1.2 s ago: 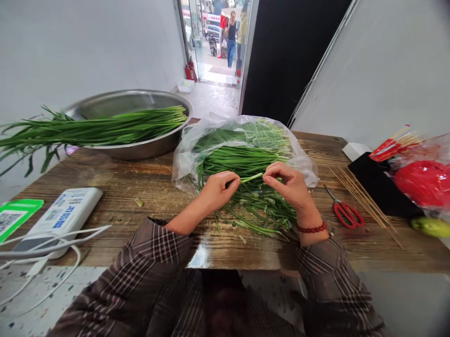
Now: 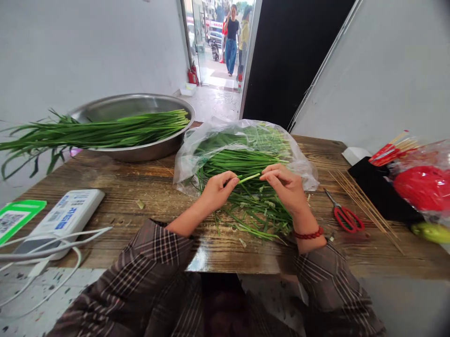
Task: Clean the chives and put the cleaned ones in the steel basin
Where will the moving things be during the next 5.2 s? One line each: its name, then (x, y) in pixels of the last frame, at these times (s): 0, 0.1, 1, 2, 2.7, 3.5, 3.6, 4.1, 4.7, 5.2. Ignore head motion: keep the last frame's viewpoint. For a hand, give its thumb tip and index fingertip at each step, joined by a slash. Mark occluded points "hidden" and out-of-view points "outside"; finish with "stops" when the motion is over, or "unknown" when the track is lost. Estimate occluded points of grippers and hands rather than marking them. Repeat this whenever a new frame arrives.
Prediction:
small bunch of green chives: (239, 182) (241, 183) (231, 175) (241, 182) (238, 181) (246, 189) (246, 189) (227, 175) (232, 176) (232, 178)
left hand: (238, 179)/(235, 189) (241, 181)/(236, 191) (238, 177)/(235, 186) (244, 185)/(242, 192) (241, 183)/(235, 192) (242, 192)/(242, 191) (241, 192)/(242, 191) (234, 176)/(237, 174) (233, 177)/(238, 178) (236, 179)/(239, 172)
right hand: (266, 177)/(260, 180) (258, 182)/(254, 179) (291, 162)/(285, 155) (258, 181)/(256, 177) (280, 172)/(274, 177) (280, 166)/(275, 174) (280, 167)/(275, 175) (269, 182)/(263, 181) (284, 167)/(281, 162) (275, 171)/(272, 171)

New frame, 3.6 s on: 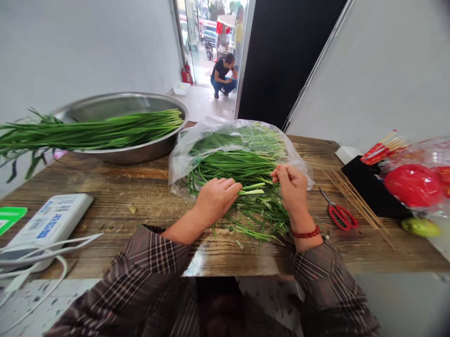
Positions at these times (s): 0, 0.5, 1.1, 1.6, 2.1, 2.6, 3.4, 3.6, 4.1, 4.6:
small bunch of green chives: (242, 190) (222, 176) (228, 177) (227, 180) (232, 183) (233, 184) (236, 190) (236, 188) (225, 179) (231, 184)
left hand: (237, 193)/(238, 192) (229, 177)/(233, 176) (229, 179)/(234, 179) (232, 180)/(235, 173) (239, 184)/(235, 193) (240, 185)/(233, 194) (239, 193)/(241, 192) (238, 190)/(240, 191) (232, 179)/(228, 187) (239, 186)/(234, 191)
right hand: (276, 167)/(271, 176) (265, 183)/(259, 182) (280, 167)/(276, 162) (271, 171)/(268, 172) (262, 175)/(257, 175) (256, 182)/(256, 165) (248, 187)/(247, 191) (248, 182)/(248, 188) (263, 182)/(257, 180) (252, 183)/(250, 185)

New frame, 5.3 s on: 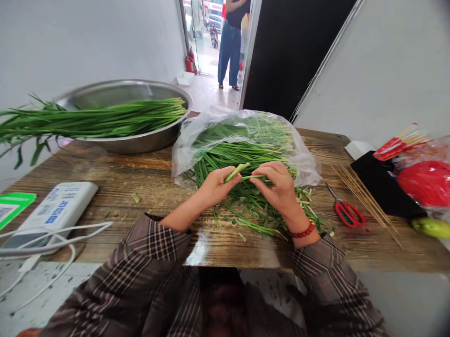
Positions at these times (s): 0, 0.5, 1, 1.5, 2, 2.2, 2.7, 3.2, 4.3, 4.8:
small bunch of green chives: (233, 174) (225, 167) (226, 178) (245, 191) (233, 172) (236, 175) (229, 168) (225, 166) (236, 177) (235, 174)
left hand: (243, 176)/(234, 185) (237, 169)/(234, 175) (226, 170)/(228, 161) (239, 188)/(253, 176) (240, 174)/(231, 184) (242, 176)/(232, 185) (240, 172)/(235, 175) (236, 167)/(234, 173) (245, 179)/(239, 188) (242, 176)/(237, 186)
right hand: (252, 180)/(253, 178) (281, 163)/(274, 172) (243, 195)/(249, 195) (249, 184)/(246, 183) (261, 172)/(259, 171) (255, 174)/(256, 179) (301, 153)/(290, 161) (283, 161)/(280, 162) (255, 180)/(255, 156) (280, 164)/(280, 150)

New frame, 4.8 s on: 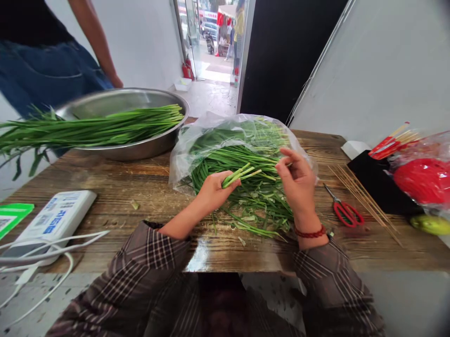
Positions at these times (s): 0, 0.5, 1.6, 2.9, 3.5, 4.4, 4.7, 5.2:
small bunch of green chives: (233, 178) (233, 181) (236, 188) (228, 177) (221, 171) (235, 184) stops
left hand: (240, 180)/(236, 189) (241, 182)/(236, 190) (246, 187)/(244, 191) (225, 179)/(228, 170) (228, 168)/(229, 172) (235, 185)/(238, 187) (237, 182)/(235, 188) (240, 186)/(239, 188)
right hand: (277, 166)/(277, 153) (253, 182)/(250, 182) (270, 170)/(267, 180) (253, 182)/(247, 180) (276, 164)/(273, 163) (253, 182)/(250, 170) (276, 164)/(275, 161) (249, 181)/(248, 183)

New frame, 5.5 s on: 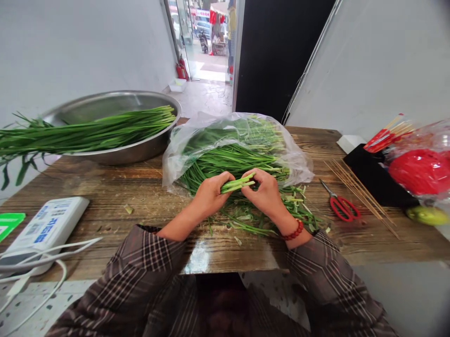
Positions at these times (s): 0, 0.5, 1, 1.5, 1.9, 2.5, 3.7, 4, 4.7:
small bunch of green chives: (231, 185) (227, 179) (229, 185) (228, 183) (222, 174) (221, 175) (225, 176) (228, 180) (225, 177)
left hand: (232, 188)/(233, 189) (233, 181)/(223, 190) (235, 186)/(233, 189) (233, 185)/(231, 189) (230, 178)/(227, 178) (228, 176)/(224, 185) (234, 180)/(226, 190) (237, 183)/(229, 196) (234, 181)/(224, 193)
right hand: (245, 186)/(242, 184) (263, 169)/(263, 174) (244, 183)/(241, 179) (268, 161)/(263, 165) (237, 202)/(232, 199) (275, 163)/(271, 159) (245, 180)/(243, 174) (240, 182)/(240, 170) (253, 177)/(251, 176)

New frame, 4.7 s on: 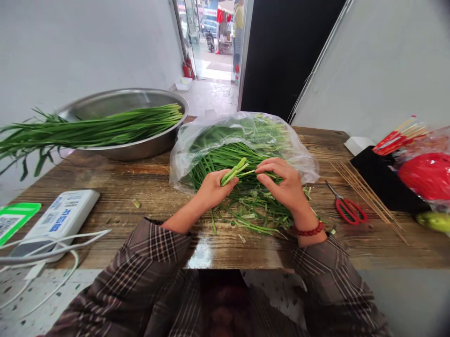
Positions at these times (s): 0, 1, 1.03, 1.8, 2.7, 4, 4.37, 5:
small bunch of green chives: (231, 175) (228, 173) (228, 173) (217, 168) (235, 181) (234, 180) (235, 181) (232, 177)
left hand: (240, 179)/(230, 190) (237, 174)/(230, 184) (237, 175)/(231, 184) (228, 167)/(230, 171) (235, 182)/(241, 180) (237, 181)/(234, 187) (236, 181)/(236, 185) (237, 179)/(237, 177)
right hand: (259, 175)/(257, 175) (286, 159)/(281, 155) (284, 160)/(280, 155) (265, 168)/(262, 167) (261, 171)/(250, 175) (253, 179)/(252, 178) (255, 172)/(255, 174) (287, 162)/(282, 158)

